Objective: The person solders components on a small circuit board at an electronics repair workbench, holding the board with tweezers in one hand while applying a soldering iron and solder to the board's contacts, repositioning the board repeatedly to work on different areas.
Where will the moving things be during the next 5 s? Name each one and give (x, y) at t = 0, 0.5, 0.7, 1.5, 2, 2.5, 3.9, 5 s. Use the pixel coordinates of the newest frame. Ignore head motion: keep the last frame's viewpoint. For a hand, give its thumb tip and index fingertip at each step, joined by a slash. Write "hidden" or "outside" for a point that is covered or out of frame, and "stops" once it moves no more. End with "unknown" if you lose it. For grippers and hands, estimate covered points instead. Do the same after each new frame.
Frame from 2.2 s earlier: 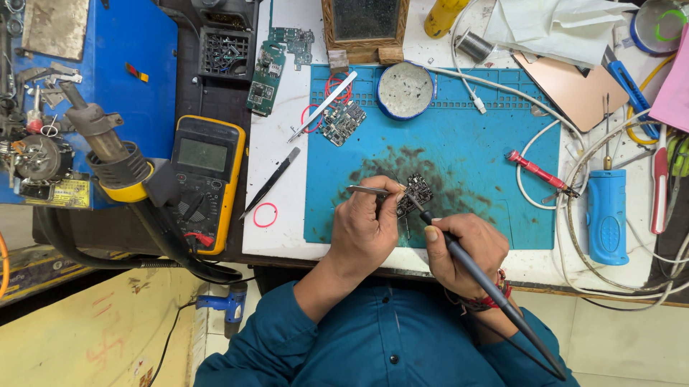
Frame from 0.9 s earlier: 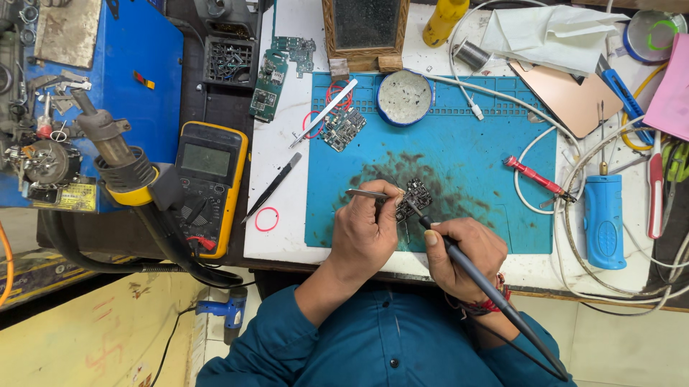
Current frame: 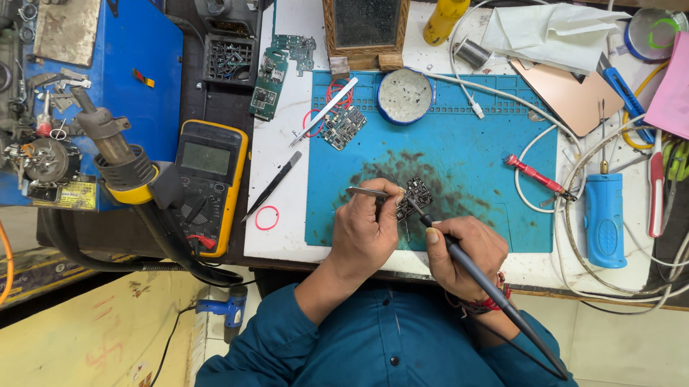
grey soldering iron: (475, 271) (474, 270) (475, 271) (475, 271) (475, 271) (475, 268) (475, 269) (470, 255)
left hand: (398, 195)/(393, 188) (397, 195)/(392, 188) (396, 195)/(392, 188) (397, 195)/(392, 188) (397, 194)/(393, 187) (398, 191)/(393, 185) (398, 195)/(394, 188) (411, 327)/(410, 321)
right hand: (429, 227)/(440, 228) (429, 226)/(440, 227) (429, 227)/(439, 228) (429, 226)/(440, 228) (430, 224)/(441, 226) (432, 222)/(442, 225) (433, 222)/(443, 224) (441, 221)/(453, 216)

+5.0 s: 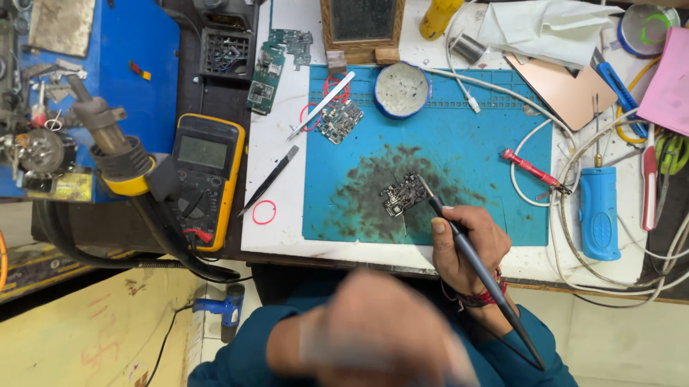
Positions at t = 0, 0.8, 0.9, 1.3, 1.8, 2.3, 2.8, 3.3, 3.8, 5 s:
grey soldering iron: (467, 250) (467, 246) (467, 246) (429, 212) (422, 218) (479, 243) (487, 271) stops
thin metal tweezers: hidden hidden hidden hidden (321, 208) (359, 187) (370, 196) stops
left hand: (408, 322)/(408, 316) outside unknown
right hand: (438, 217)/(451, 211) (437, 211)/(450, 205) (436, 211)/(448, 199) (423, 208)/(425, 172) (404, 214)/(416, 180) (458, 217)/(483, 200) (446, 227)/(450, 230) (442, 225)/(445, 227) stops

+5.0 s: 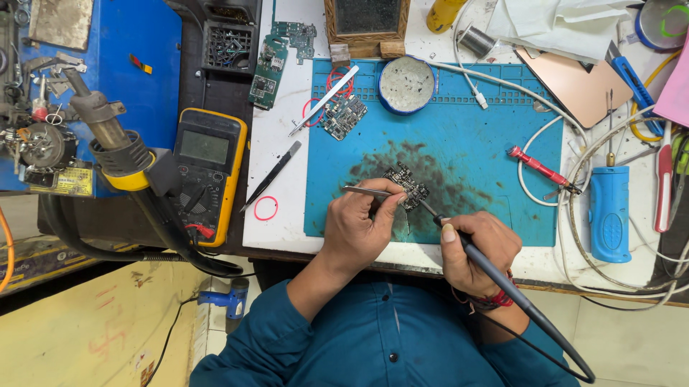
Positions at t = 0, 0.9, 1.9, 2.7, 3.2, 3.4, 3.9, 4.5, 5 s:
grey soldering iron: (490, 270) (487, 270) (478, 252) (490, 270) stops
right hand: (448, 222)/(451, 224) (445, 222)/(449, 224) (446, 216)/(464, 211) (446, 224)/(452, 226) stops

